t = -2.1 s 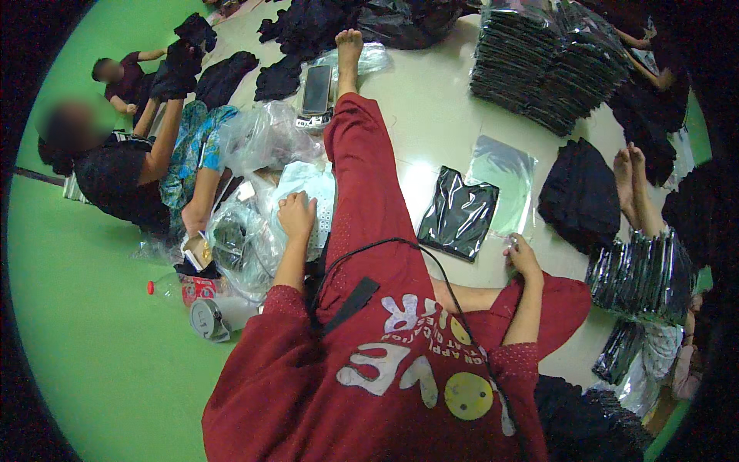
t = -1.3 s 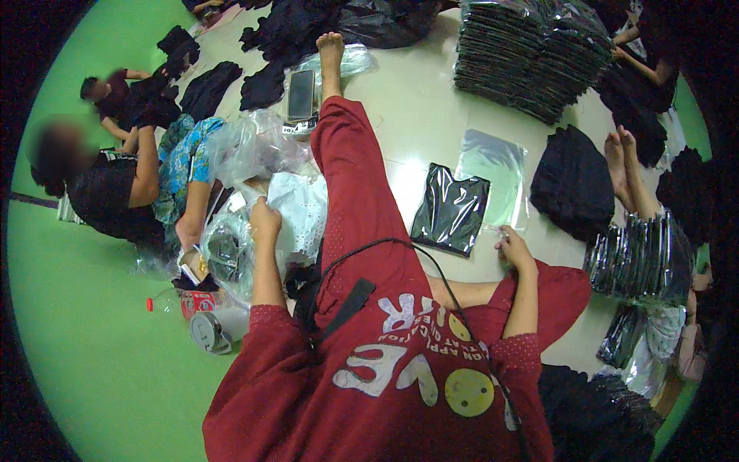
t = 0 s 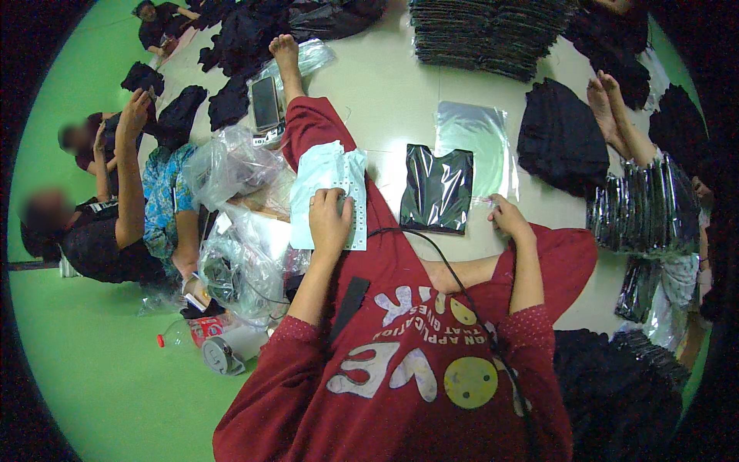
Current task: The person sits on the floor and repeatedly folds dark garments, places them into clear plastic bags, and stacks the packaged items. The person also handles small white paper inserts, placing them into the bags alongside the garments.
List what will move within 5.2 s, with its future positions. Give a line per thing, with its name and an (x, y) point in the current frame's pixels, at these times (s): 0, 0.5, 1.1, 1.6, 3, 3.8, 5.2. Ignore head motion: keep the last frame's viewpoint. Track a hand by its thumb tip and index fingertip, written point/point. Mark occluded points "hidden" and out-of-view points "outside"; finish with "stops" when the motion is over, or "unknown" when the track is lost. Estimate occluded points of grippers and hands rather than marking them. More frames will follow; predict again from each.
pale blue sticker sheet: (329, 194) (331, 192) (313, 185) (314, 182) (310, 188) stops
left hand: (348, 201)/(341, 194) (351, 203)/(342, 194) (330, 203)/(320, 196) (332, 201)/(326, 199) (304, 166)/(301, 171) (404, 165)/(406, 154) (451, 191)/(467, 184)

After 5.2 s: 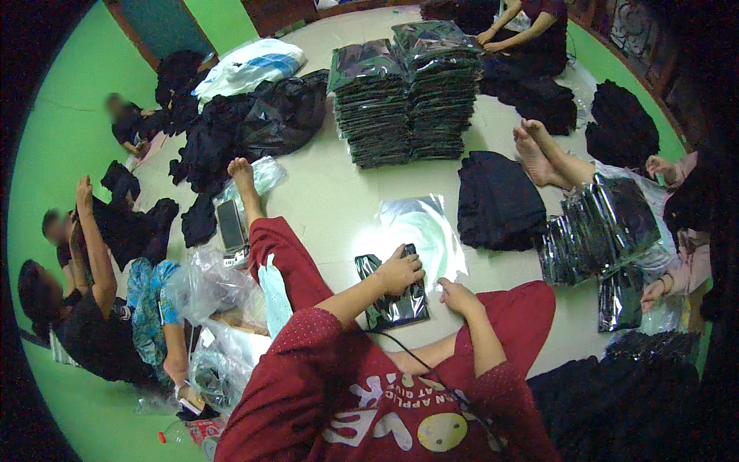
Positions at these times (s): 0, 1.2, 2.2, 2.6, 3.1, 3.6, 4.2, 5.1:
black garment packaged in clear plastic: (393, 291) (363, 58) stops
left hand: (405, 283)/(419, 273) (335, 49)/(335, 54) (345, 7)/outside unknown
right hand: (446, 293)/(439, 283) (434, 301)/(430, 287) (433, 297)/(429, 284) (441, 292)/(434, 281) (442, 295)/(436, 282) (443, 295)/(438, 280) (444, 293)/(436, 280) (438, 297)/(433, 279)

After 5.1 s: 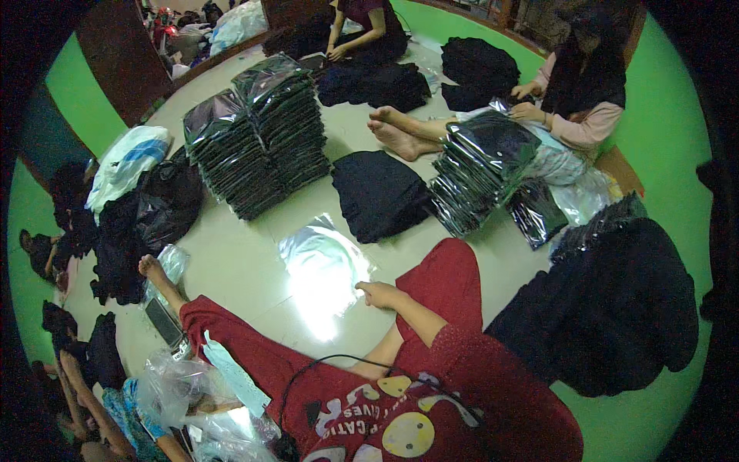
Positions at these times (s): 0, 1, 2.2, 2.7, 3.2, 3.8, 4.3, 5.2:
clear plastic bag: (324, 264) (324, 264) (323, 263) (325, 270) (328, 283) (326, 280) (333, 280) (336, 290)
left hand: (63, 318)/(59, 304) (63, 328)/(59, 312) (323, 292)/(322, 289) (345, 291)/(344, 290) (353, 294)/(350, 295) (350, 291)/(347, 293) (324, 297)/(326, 299) (337, 300)/(333, 296)
right hand: (367, 301)/(355, 288) (372, 295)/(359, 287) (388, 271)/(378, 253) (359, 287)/(345, 270) (358, 289)/(346, 269) (355, 287)/(348, 259) (355, 273)/(350, 245) (349, 291)/(345, 257)

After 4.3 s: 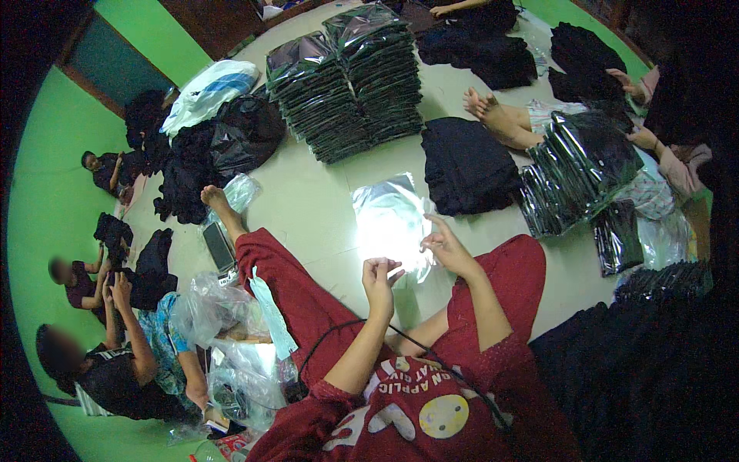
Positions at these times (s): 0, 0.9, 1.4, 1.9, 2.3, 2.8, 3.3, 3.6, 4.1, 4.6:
clear plastic bag: (398, 245) (399, 255) (400, 264) (408, 278) (405, 266) (446, 205) (422, 262) (425, 263) (422, 275) (417, 276)
folded dark garment: (470, 162) (470, 162) (470, 162) (470, 162) (470, 162) (470, 162) (470, 162) (470, 162) (470, 162) (387, 193)
left hand: (384, 260)/(386, 262) (397, 266)/(395, 260) (399, 270)/(401, 273) (416, 279)/(409, 283) (394, 277)/(397, 283) (399, 252)/(401, 253) (432, 190)/(437, 188) (453, 179)/(452, 183) (467, 162)/(458, 164) (368, 186)/(363, 167)
right hand: (423, 244)/(425, 213) (412, 260)/(417, 223) (407, 268)/(413, 232) (408, 268)/(409, 235) (418, 259)/(413, 231) (415, 233)/(405, 208) (392, 296)/(389, 294) (390, 295)/(385, 290) (377, 295)/(373, 293) (387, 289)/(374, 280)

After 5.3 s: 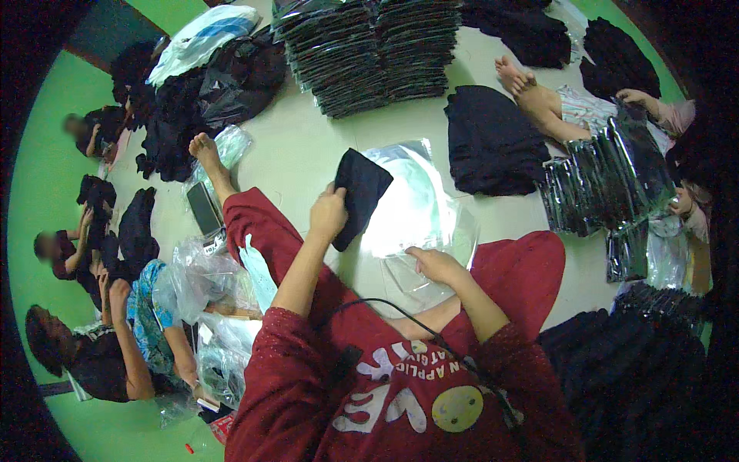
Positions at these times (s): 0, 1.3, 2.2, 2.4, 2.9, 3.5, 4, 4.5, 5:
clear plastic bag: (430, 256) (424, 258) (412, 251) (414, 240) (398, 205) (380, 194) (383, 194) (392, 193) (392, 197)
folded dark garment: (359, 194) (350, 223) (371, 281) (370, 274) (374, 260) (377, 246) (381, 248) (378, 232) (385, 231)
left hand: (341, 206)/(342, 192) (325, 239)/(338, 220) (331, 298)/(349, 289) (331, 288)/(345, 275) (353, 266)/(364, 258) (358, 253)/(368, 241) (362, 258)/(372, 244) (361, 243)/(366, 228) (377, 240)/(377, 227)
right hand: (421, 263)/(408, 253) (427, 254)/(411, 237) (406, 250)/(386, 234) (402, 245)/(380, 230) (392, 211)/(372, 191) (424, 228)/(422, 207) (423, 220)/(422, 210) (426, 219)/(427, 221) (421, 228)/(420, 230)

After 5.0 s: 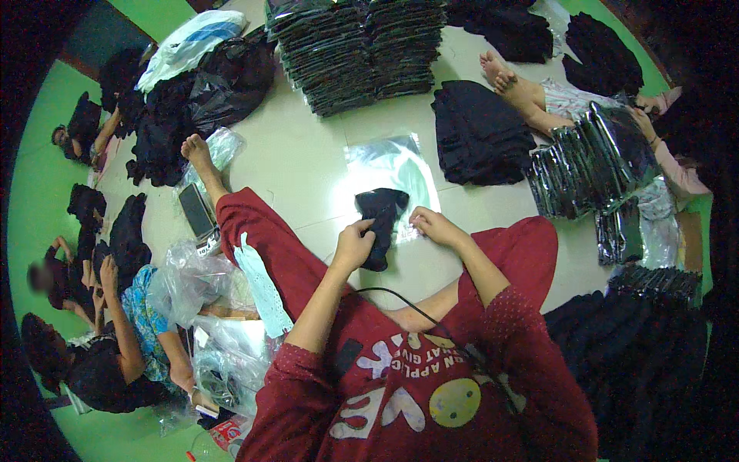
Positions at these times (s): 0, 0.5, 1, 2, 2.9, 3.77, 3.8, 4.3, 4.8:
clear plastic bag: (383, 192) (389, 188) (384, 196) (383, 189) (381, 189) (380, 193) (380, 194) (394, 234) (384, 195)
folded dark garment: (379, 224) (400, 198) (377, 196) (383, 198) (384, 201) (382, 201) (381, 202) (394, 228) (381, 190)
left hand: (370, 234)/(370, 222) (389, 209)/(390, 198) (380, 221)/(372, 203) (406, 230)/(399, 209) (362, 217)/(354, 224) (348, 233)/(349, 236) (347, 232)/(349, 235) (320, 202)/(327, 207) (348, 231)/(343, 232)
right hand: (413, 221)/(412, 224) (418, 220)/(415, 222) (407, 228)/(404, 228) (416, 230)/(415, 226) (420, 231)/(418, 226) (417, 227)/(417, 226) (415, 226)/(416, 226) (440, 189)/(433, 189) (425, 214)/(426, 214)

